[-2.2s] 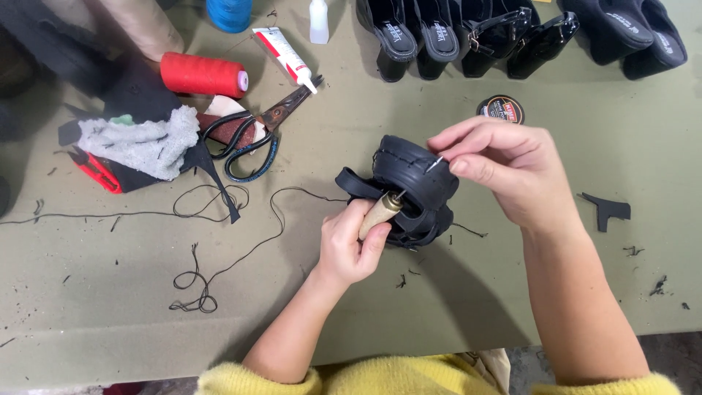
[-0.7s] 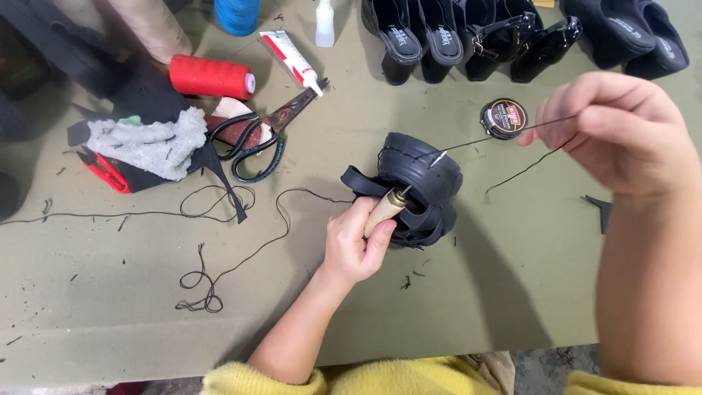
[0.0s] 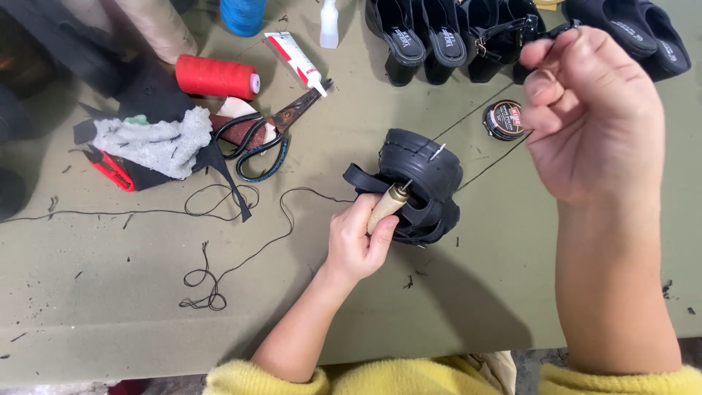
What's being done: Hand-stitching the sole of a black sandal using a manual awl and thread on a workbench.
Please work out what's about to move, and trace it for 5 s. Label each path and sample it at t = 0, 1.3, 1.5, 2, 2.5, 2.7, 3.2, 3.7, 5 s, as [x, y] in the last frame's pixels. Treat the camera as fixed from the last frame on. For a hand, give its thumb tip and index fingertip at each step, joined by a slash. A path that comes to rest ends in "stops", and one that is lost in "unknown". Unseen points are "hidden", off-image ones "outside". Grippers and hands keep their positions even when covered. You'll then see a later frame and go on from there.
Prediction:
wooden-handled awl: [388, 204] [382, 200] [377, 194] [379, 195] [384, 200] [384, 200] [391, 206] stops
black stitching thread: [494, 99] [548, 124] [537, 125] [502, 130] [444, 138] [443, 142] [467, 150] [512, 144] [462, 141]
right hand: [568, 50]/[562, 49] [640, 119]/[652, 117] [548, 173]/[541, 176] [445, 138]/[425, 127] [450, 142]/[434, 137] [446, 152]/[443, 142] [459, 148]/[458, 146] [555, 149]/[546, 157] [459, 151]/[475, 128]

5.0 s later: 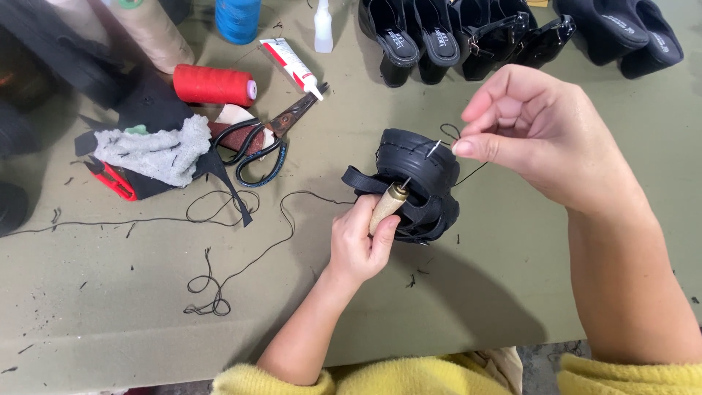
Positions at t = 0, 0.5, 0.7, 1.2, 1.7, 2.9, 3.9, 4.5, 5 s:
black sandal: [414, 187] [413, 187] [413, 187] [413, 183] [412, 182] [468, 152] [444, 159] [455, 158] [463, 154]
wooden-handled awl: [388, 204] [389, 205] [389, 205] [387, 201] [390, 199] [455, 178] [437, 190] [439, 180] [460, 179]
left hand: [390, 217]/[384, 212] [391, 217]/[383, 211] [391, 217]/[383, 211] [390, 214]/[383, 208] [392, 213]/[386, 206] [458, 195]/[449, 193] [436, 201]/[450, 208] [453, 196]/[428, 192] [451, 182]/[467, 206]
right hand: [454, 149]/[469, 125] [447, 161]/[460, 139] [448, 164]/[462, 142] [459, 147]/[454, 132] [442, 160]/[447, 143] [493, 136]/[509, 118] [459, 143]/[475, 120] [478, 137]/[496, 117] [491, 132]/[504, 116]

